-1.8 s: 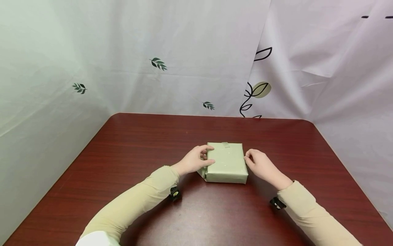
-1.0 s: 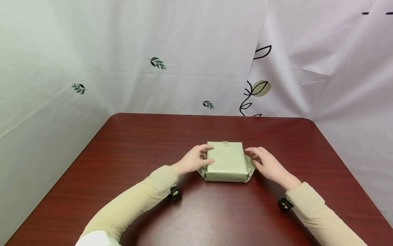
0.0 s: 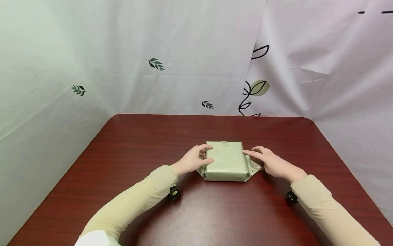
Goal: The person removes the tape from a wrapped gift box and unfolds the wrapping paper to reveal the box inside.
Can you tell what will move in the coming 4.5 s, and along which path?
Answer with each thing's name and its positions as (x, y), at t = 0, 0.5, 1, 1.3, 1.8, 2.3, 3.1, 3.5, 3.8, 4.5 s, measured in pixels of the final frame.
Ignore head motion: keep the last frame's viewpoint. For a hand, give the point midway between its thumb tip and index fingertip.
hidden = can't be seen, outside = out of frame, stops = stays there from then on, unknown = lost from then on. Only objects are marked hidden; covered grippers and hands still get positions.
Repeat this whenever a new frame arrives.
green and cream wrapping paper: (227, 161) (226, 162) (225, 162) (225, 161) (225, 162) (225, 162) (225, 166) (227, 170) (227, 172) (226, 176)
right hand: (254, 157) (242, 156) (238, 153) (238, 154) (238, 157) (238, 160) (240, 167) (242, 177) (244, 182) (255, 210)

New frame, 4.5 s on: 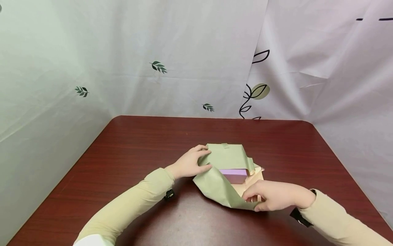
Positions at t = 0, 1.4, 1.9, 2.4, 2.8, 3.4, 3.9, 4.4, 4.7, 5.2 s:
green and cream wrapping paper: (227, 178) (230, 188) (230, 190) (230, 187) (229, 184) (228, 184) stops
left hand: (209, 160) (209, 161) (209, 161) (209, 161) (209, 161) (202, 163) (197, 158) (196, 148) (200, 147) (203, 144)
right hand: (255, 212) (248, 239) (249, 237) (240, 214) (241, 178) (245, 168) (244, 162) (250, 148) (254, 140) (252, 133)

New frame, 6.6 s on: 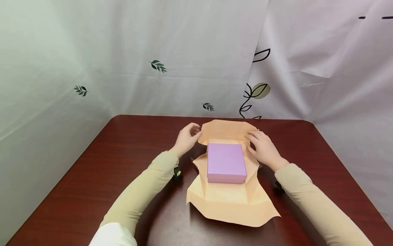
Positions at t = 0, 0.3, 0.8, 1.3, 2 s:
green and cream wrapping paper: (229, 176) (229, 174) (229, 172) (227, 170) (227, 161)
left hand: (199, 131) (208, 142) (206, 142) (200, 152) (198, 160)
right hand: (245, 142) (243, 142) (244, 145) (245, 146) (247, 151)

